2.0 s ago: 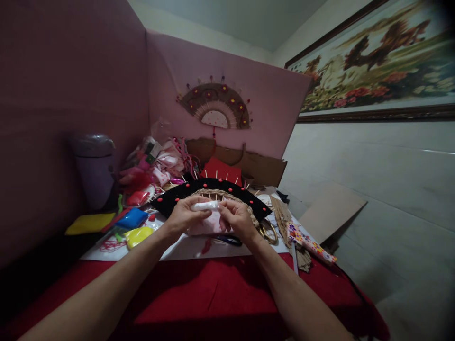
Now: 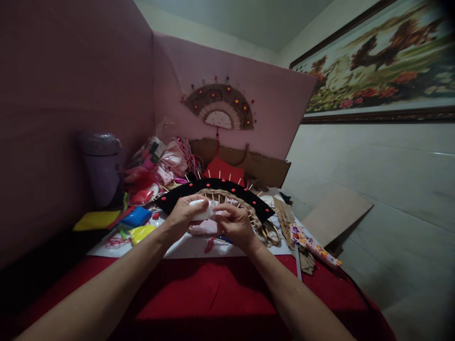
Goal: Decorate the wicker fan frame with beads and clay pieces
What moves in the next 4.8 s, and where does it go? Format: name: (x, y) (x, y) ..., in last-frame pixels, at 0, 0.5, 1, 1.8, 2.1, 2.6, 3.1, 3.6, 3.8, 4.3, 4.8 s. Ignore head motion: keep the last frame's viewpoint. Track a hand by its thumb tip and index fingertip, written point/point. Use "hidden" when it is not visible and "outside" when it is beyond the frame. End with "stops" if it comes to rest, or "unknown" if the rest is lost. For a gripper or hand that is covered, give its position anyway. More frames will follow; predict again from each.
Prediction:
plastic bag of white clay: (202, 209) (202, 210) (203, 211) (203, 212) (203, 214) (203, 217) (208, 220) (203, 213) (202, 211) (201, 215) (205, 218)
left hand: (211, 201)/(209, 203) (211, 202)/(208, 206) (213, 201)/(206, 206) (214, 203)/(206, 207) (212, 200)/(206, 208) (209, 197)/(207, 209) (211, 197)/(208, 208) (206, 194)/(201, 207) (203, 192)/(205, 208) (208, 195)/(205, 208) (213, 200)/(208, 212)
right hand: (211, 217)/(210, 211) (210, 216)/(209, 206) (211, 214)/(215, 215) (213, 213)/(213, 212) (214, 217)/(208, 209) (209, 221)/(206, 211) (215, 220)/(216, 218) (214, 212)/(216, 213) (217, 211)/(213, 209) (213, 218)/(206, 212) (214, 225)/(208, 223)

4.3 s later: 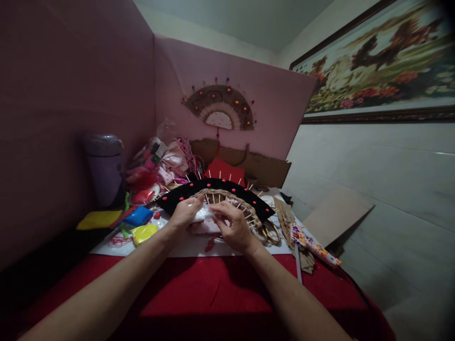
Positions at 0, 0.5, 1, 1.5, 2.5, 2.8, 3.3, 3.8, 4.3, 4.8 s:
plastic bag of white clay: (202, 214) (206, 218) (200, 211) (205, 215) (206, 216) (197, 207) (201, 204) (206, 208) (206, 206) (208, 212)
small piece of white clay: hidden hidden hidden hidden hidden (234, 202) (234, 207) (234, 211) (231, 212) hidden
left hand: (208, 195)/(206, 207) (213, 200)/(209, 212) (207, 193)/(202, 206) (210, 196)/(206, 207) (213, 198)/(203, 210) (204, 191)/(196, 205) (206, 192)/(201, 200) (213, 203)/(209, 201) stops
right hand: (213, 217)/(207, 212) (214, 224)/(208, 223) (220, 206)/(220, 208) (214, 218)/(209, 214) (213, 219)/(212, 220) (233, 199)/(232, 205) (223, 201)/(221, 203) (220, 205)/(223, 211) stops

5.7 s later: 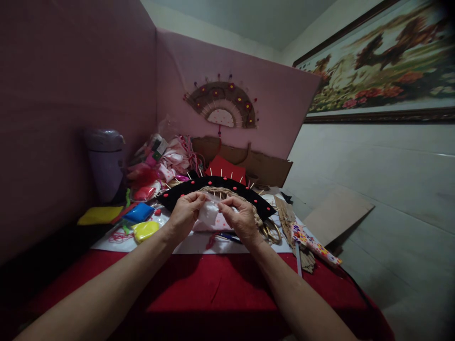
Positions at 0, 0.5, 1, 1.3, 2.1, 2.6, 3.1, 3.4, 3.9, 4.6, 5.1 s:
plastic bag of white clay: (208, 212) (212, 212) (211, 214) (210, 218) (210, 216) (209, 216) (207, 220) (211, 215) (200, 205) (190, 249) (154, 235)
small piece of white clay: hidden hidden hidden hidden hidden hidden hidden hidden hidden (239, 195) (227, 197)
left hand: (211, 195)/(209, 200) (212, 197)/(210, 200) (217, 202)/(213, 203) (217, 203)/(214, 204) (214, 202)/(210, 203) (212, 198)/(208, 201) (217, 205)/(214, 206) (213, 199)/(209, 205) (201, 189)/(197, 196) (210, 238)/(202, 240) (190, 217)/(191, 216)
right hand: (220, 203)/(221, 210) (222, 201)/(224, 208) (220, 203)/(222, 208) (218, 205)/(220, 209) (220, 203)/(222, 207) (221, 202)/(222, 208) (217, 205)/(220, 211) (224, 200)/(226, 207) (243, 189)/(237, 205) (233, 192)/(235, 193) (228, 196)/(230, 194)

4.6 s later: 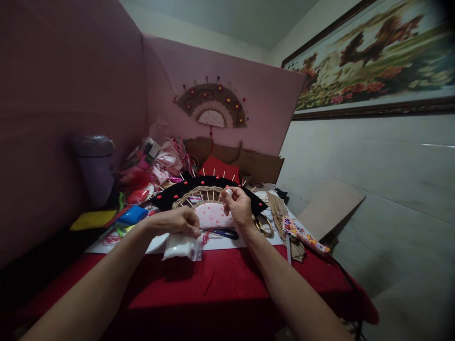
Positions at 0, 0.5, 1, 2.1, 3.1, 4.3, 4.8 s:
plastic bag of white clay: (181, 246) (147, 235) hidden (139, 252) (120, 240) stops
small piece of white clay: (229, 192) (217, 195) (214, 197) hidden (211, 197) (206, 205) (207, 204)
left hand: (201, 235)/(194, 237) (182, 217)/(183, 215) (217, 197)/(214, 202) (190, 245)/(190, 248) (214, 197)/(210, 197) (207, 204)/(201, 205) (209, 205)/(204, 205)
right hand: (222, 190)/(226, 191) (217, 194)/(221, 192) (214, 202)/(214, 199) (213, 204)/(210, 207) (212, 201)/(213, 198) (206, 207)/(206, 207) (207, 208)/(206, 205)

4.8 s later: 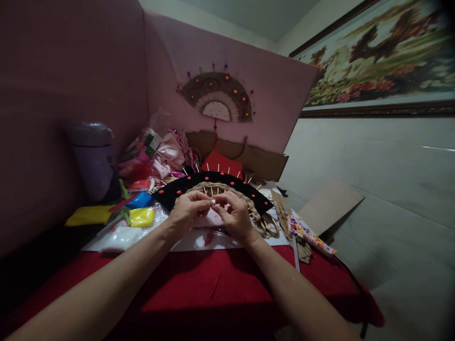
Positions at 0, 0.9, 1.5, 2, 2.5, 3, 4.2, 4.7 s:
right hand: (214, 205)/(212, 203) (222, 201)/(221, 204) (220, 198)/(220, 196) (216, 199)/(215, 198) (219, 198)/(216, 196) (215, 201)/(217, 201) (213, 204)/(212, 203) (215, 210)/(211, 210)

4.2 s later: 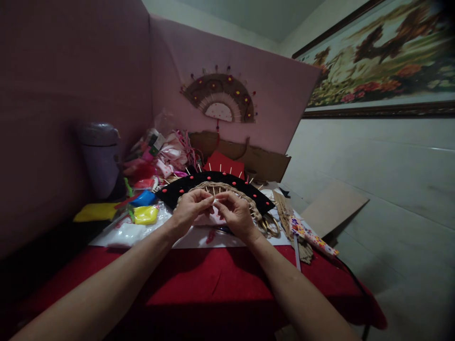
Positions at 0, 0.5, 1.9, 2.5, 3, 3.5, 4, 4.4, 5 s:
left hand: (216, 199)/(213, 200) (218, 206)/(213, 205) (213, 203)/(212, 200) (211, 202)/(215, 198) (210, 200)/(215, 198) (215, 195)/(215, 199) (219, 201)/(216, 203) (217, 196)/(213, 210) (217, 199)/(213, 210)
right hand: (215, 203)/(214, 201) (217, 208)/(213, 209) (221, 197)/(224, 200) (226, 192)/(226, 199) (226, 192)/(222, 199) (230, 188)/(223, 195) (222, 197)/(221, 197) (215, 202)/(217, 202) (215, 202)/(216, 201)

